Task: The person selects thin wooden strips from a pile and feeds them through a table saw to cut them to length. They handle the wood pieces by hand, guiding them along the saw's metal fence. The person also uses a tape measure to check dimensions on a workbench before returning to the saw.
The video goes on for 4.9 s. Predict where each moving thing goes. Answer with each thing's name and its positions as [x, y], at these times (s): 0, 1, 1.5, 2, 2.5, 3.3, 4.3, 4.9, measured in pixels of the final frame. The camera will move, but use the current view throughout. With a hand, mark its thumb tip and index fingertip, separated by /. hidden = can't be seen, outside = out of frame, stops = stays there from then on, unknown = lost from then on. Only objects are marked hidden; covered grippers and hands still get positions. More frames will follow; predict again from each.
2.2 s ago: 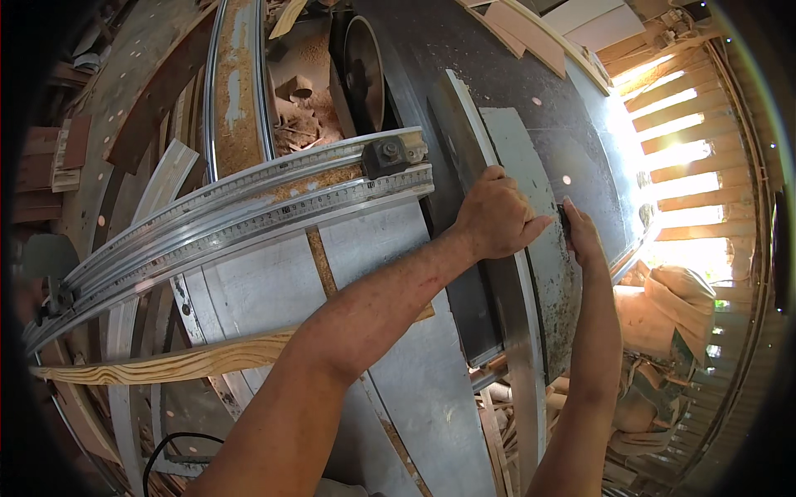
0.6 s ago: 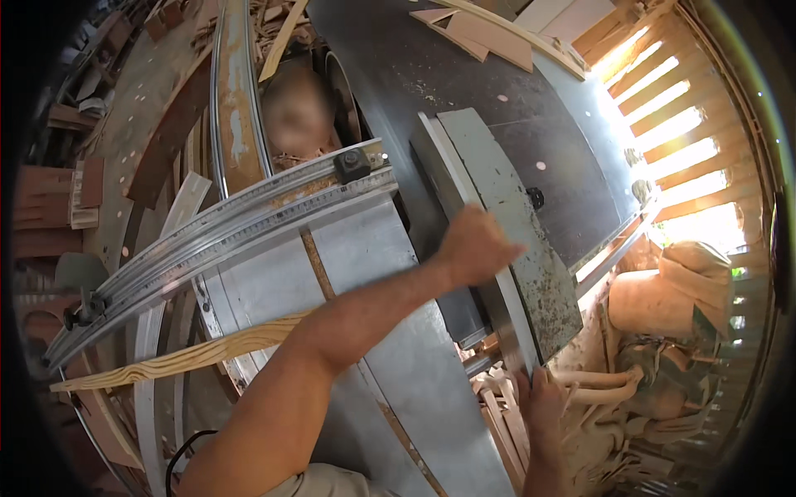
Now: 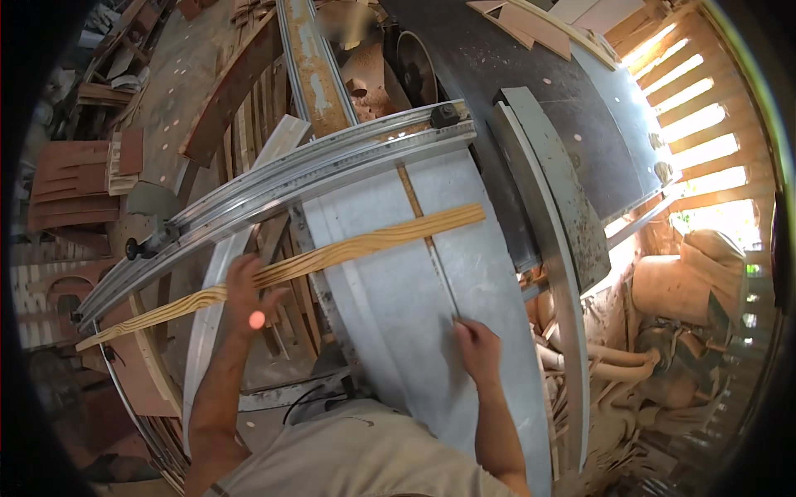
long pine wood strip: [284, 270] [253, 214] [256, 205] [276, 191] [294, 183] [299, 172] [252, 180] [244, 184]
sliding saw table with aluminium crosscut fence: [274, 184] [275, 184] [273, 172] [282, 172] [284, 170] [280, 165] [267, 148] [254, 153]
left hand: [283, 292]/[259, 261] [222, 248]/[208, 227] [227, 238]/[213, 216] [269, 214]/[255, 191] [259, 221]/[254, 186] [256, 212]/[238, 164] [256, 194]/[236, 154] [256, 192]/[235, 152]
right hand: [461, 327]/[463, 324] [360, 199]/[362, 198] [354, 200]/[357, 196] [350, 201]/[354, 198] [385, 148]/[373, 175] [390, 136]/[378, 156] [380, 118]/[369, 137] [383, 116]/[371, 138]

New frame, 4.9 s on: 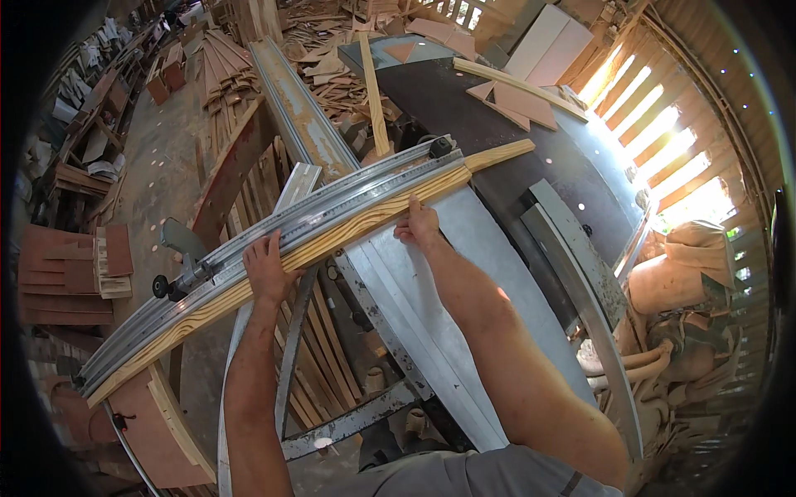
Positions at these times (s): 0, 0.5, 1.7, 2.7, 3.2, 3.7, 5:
long pine wood strip: [284, 265] [300, 283] [357, 364] stops
grey metal rip fence: [576, 263] [576, 263] [554, 229] [555, 230] [553, 239] stops
sliding saw table with aluminium crosscut fence: [280, 235] [312, 248] stops
left hand: [298, 273]/[276, 231] [288, 296]/[304, 272] [543, 222]/[512, 198] [550, 225]/[525, 209] stops
right hand: [413, 194]/[401, 215] [446, 277]/[453, 281] [582, 307]/[586, 305] [609, 241]/[610, 254] [567, 208]/[570, 222] [570, 212]/[577, 216] [573, 203]/[564, 213]

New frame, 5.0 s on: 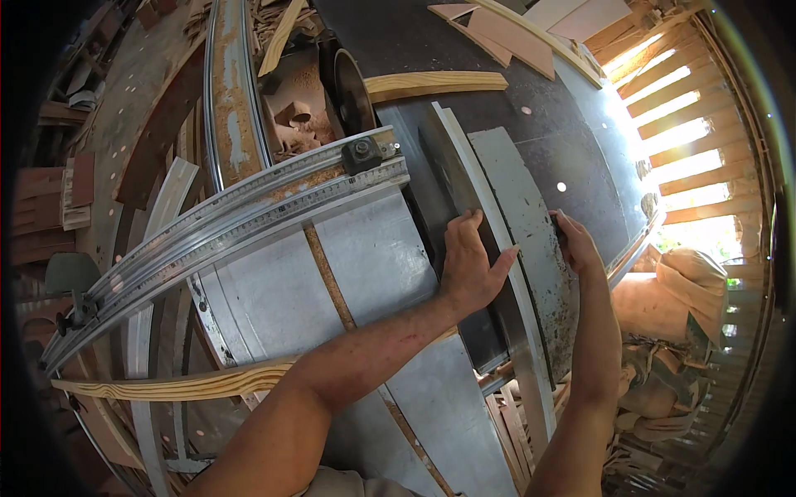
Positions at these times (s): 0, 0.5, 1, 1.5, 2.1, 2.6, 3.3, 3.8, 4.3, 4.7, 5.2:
long pine wood strip: [243, 379] [243, 379] [243, 379] [243, 379] [182, 301] [176, 288] [172, 286] [175, 281] [162, 284] [151, 296] [169, 290]
grey metal rip fence: [522, 248] [529, 247] [528, 245] [537, 257] stops
sliding saw table with aluminium crosscut fence: [239, 216] [239, 216] [239, 216] [239, 216] [161, 266] [157, 256] [152, 251] [155, 247] [154, 247] [140, 260] [164, 248]
left hand: [513, 254]/[477, 216] [513, 252]/[479, 214] [514, 249]/[478, 214] [406, 341]/[407, 297] [148, 338]/[140, 324] [154, 319]/[150, 310] [169, 307]/[135, 268] [171, 301]/[137, 263] [168, 296]/[135, 263] [170, 303]/[135, 268] [108, 331]/[116, 321]
right hand: [561, 211]/[546, 218] [556, 208]/[551, 219] [557, 203]/[551, 223] [447, 382]/[437, 395] [311, 238]/[304, 263] [340, 205]/[328, 225] [311, 202]/[303, 229] [309, 197]/[299, 225] [308, 192]/[298, 215] [316, 199]/[306, 219] [320, 208]/[309, 227]

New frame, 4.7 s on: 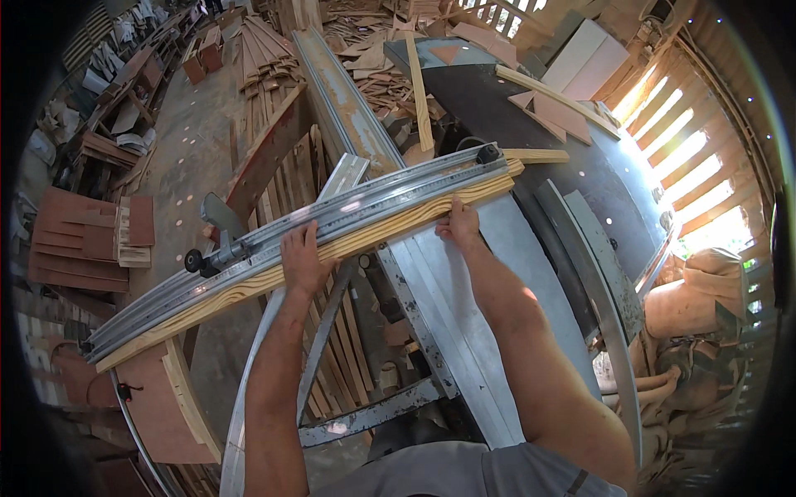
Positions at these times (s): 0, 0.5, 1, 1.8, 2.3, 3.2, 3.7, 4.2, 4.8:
long pine wood strip: [305, 261] [316, 263] [330, 258] [343, 248] [333, 249] [309, 264] [332, 255] [346, 252] [348, 245]
sliding saw table with aluminium crosscut fence: [301, 230] [316, 237] [317, 235] [318, 228] [316, 222] [304, 242] [315, 238] [316, 236] [321, 228]
left hand: [335, 260]/[314, 223] [216, 305]/[228, 297] [238, 300]/[253, 296] [340, 266]/[316, 225] [339, 261]/[314, 224] [278, 289]/[250, 286] [222, 297]/[234, 297] [227, 296]/[237, 297] [335, 264]/[314, 223]
right hand: [456, 196]/[446, 211] [460, 200]/[448, 216] [464, 204]/[452, 219] [456, 200]/[444, 214] [458, 194]/[445, 208] [461, 199]/[455, 217] [447, 207]/[443, 226] [448, 206]/[441, 226] [446, 200]/[437, 218]

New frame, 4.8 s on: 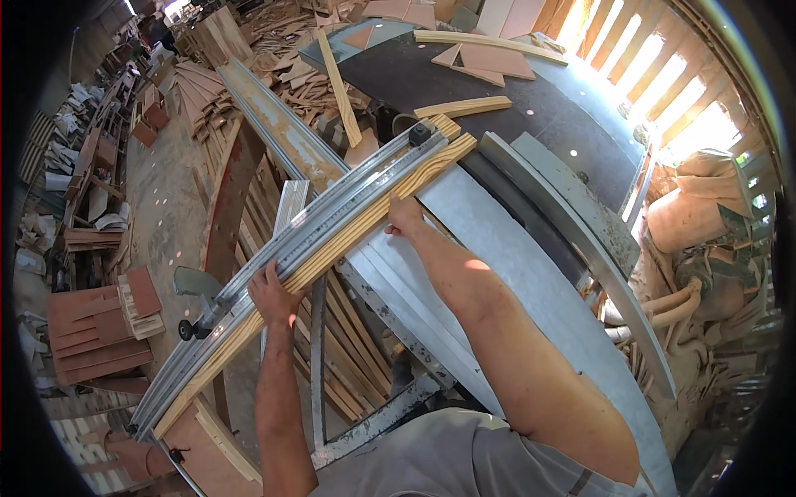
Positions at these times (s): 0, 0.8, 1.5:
long pine wood strip: [311, 270] [275, 297] [296, 279]
sliding saw table with aluminium crosscut fence: [291, 255] [255, 278] [279, 253]
left hand: [306, 291]/[272, 261] [307, 272]/[284, 254] [206, 364]/[212, 359]
right hand: [392, 193]/[390, 213] [414, 186]/[405, 200] [391, 188]/[388, 209]

